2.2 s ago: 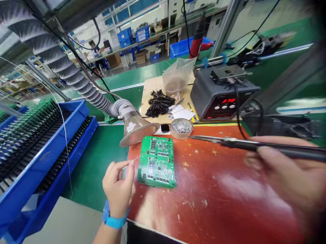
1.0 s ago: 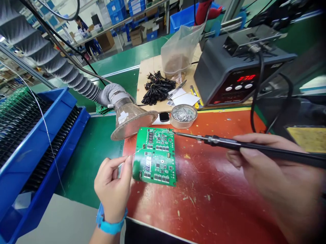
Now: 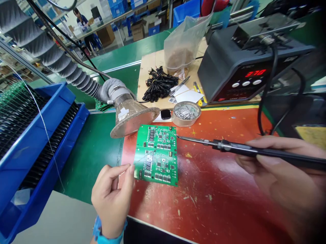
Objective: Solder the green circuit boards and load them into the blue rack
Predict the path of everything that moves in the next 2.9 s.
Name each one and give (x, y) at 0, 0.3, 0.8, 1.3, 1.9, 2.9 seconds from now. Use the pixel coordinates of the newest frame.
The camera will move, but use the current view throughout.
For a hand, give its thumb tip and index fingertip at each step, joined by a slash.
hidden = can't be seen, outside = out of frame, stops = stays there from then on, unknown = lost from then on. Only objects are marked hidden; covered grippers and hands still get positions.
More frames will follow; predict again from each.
black soldering iron: (250, 150) (245, 154) (246, 155) (250, 156) (247, 158) (254, 177)
thin solder wire: (140, 159) (140, 157) (141, 160) (143, 164) (146, 164) (146, 182)
left hand: (129, 169)/(130, 169) (131, 166)/(131, 165) (131, 169)/(132, 169) (134, 170)/(135, 169) (136, 170)/(137, 170) (135, 189)/(137, 187)
right hand: (252, 152)/(251, 145) (246, 156)/(245, 149) (250, 157)/(248, 150) (251, 157)/(248, 150) (252, 161)/(249, 152) (262, 175)/(256, 170)

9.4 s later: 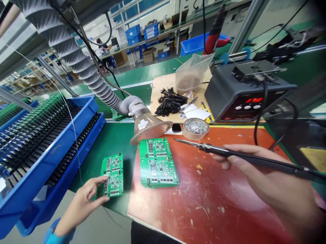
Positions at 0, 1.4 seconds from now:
black soldering iron: (232, 155) (219, 150)
green circuit board: (112, 176) (116, 160)
left hand: (107, 195)/(90, 199) (155, 151)/(156, 150)
right hand: (226, 155)/(224, 149) (214, 149)/(210, 146)

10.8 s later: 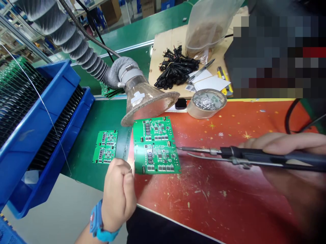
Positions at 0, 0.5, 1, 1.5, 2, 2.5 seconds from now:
black soldering iron: hidden hidden (257, 138) (278, 125) (284, 122) (289, 122)
green circuit board: (155, 145) (155, 147) (154, 157) (101, 152) (104, 149) (104, 149)
thin solder wire: hidden (153, 174) (144, 187) (89, 165) hidden hidden
left hand: (131, 173)/(135, 180) (153, 176)/(142, 181) (141, 186)/(128, 197) (96, 173)/(81, 180) (73, 162)/(76, 169) (112, 141)/(111, 136)

